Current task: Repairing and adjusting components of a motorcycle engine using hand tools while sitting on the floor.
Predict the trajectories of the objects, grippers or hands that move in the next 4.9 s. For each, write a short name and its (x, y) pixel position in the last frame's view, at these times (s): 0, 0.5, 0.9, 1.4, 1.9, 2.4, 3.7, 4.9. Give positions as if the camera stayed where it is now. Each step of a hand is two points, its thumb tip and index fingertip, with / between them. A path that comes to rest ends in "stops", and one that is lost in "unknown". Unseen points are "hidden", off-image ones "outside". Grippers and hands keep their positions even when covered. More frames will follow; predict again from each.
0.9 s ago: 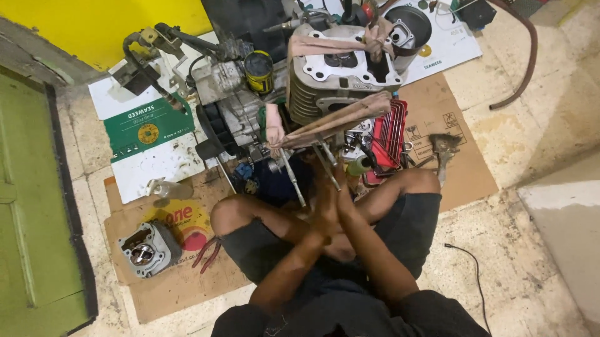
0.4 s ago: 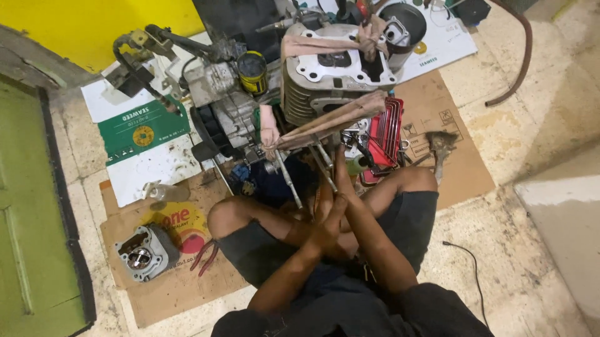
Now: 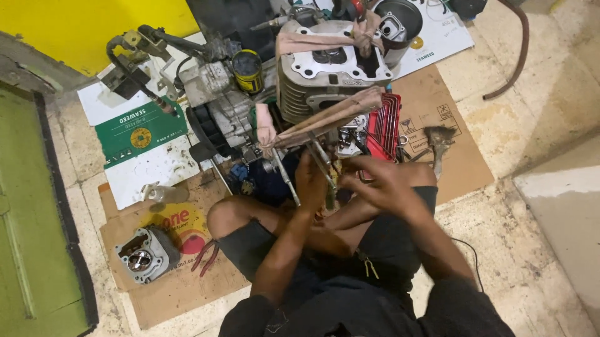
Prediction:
left hand: (326, 157)/(326, 149) (348, 141)/(315, 121) (339, 130)/(315, 120) (342, 134)/(336, 124) (335, 125)/(332, 116) (336, 130)/(339, 131) (363, 186)/(362, 187) (348, 137)/(351, 125)
right hand: (345, 180)/(345, 160) (340, 123)/(366, 64) (338, 115)/(362, 69) (340, 111)/(361, 69) (338, 117)/(361, 70) (338, 114)/(361, 70) (335, 119)/(362, 69) (353, 116)/(354, 52)

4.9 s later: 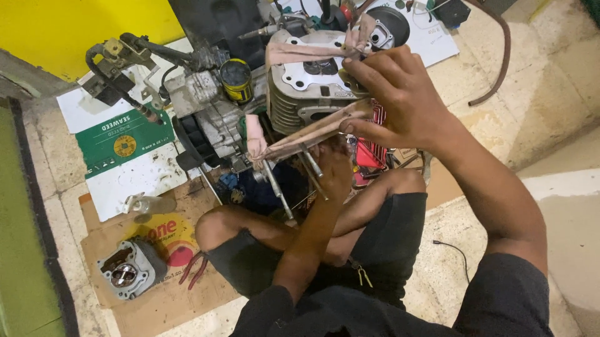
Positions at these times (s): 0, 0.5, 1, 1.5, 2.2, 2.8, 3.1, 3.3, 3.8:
left hand: (340, 148)/(343, 135) (344, 158)/(334, 127) (348, 160)/(332, 129) (350, 162)/(332, 126) (349, 160)/(336, 132) (348, 149)/(350, 129) (361, 149)/(362, 122) (369, 177)/(370, 148) (263, 243)/(278, 233)
right hand: (346, 129)/(347, 66) (343, 127)/(350, 69) (345, 126)/(352, 65) (356, 64)/(355, 49) (329, 64)/(343, 56) (333, 62)/(333, 51) (368, 15)/(349, 1) outside (409, 72)/(387, 53)

